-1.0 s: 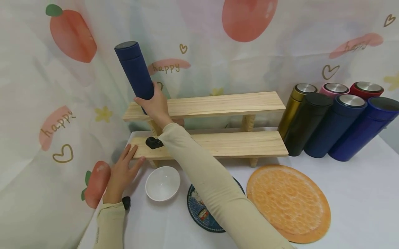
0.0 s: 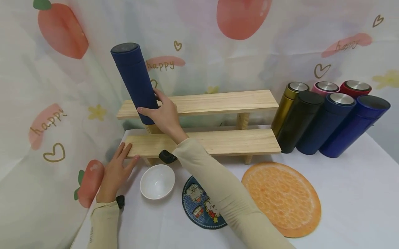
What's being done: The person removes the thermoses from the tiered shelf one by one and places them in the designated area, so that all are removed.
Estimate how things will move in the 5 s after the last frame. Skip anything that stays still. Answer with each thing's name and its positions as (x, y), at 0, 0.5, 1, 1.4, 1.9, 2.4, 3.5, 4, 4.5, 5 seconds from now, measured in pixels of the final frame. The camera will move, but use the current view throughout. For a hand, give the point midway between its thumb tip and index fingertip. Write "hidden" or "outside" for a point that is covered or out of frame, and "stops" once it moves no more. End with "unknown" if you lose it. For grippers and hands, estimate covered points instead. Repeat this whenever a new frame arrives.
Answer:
navy thermos with black top: (137, 82) (160, 88) (179, 93) (189, 100) (206, 107) (227, 113) (289, 127) (309, 126) (317, 132) (310, 138)
right hand: (154, 97) (173, 104) (190, 108) (201, 114) (218, 121) (237, 127) (292, 139) (310, 139) (319, 142) (316, 147)

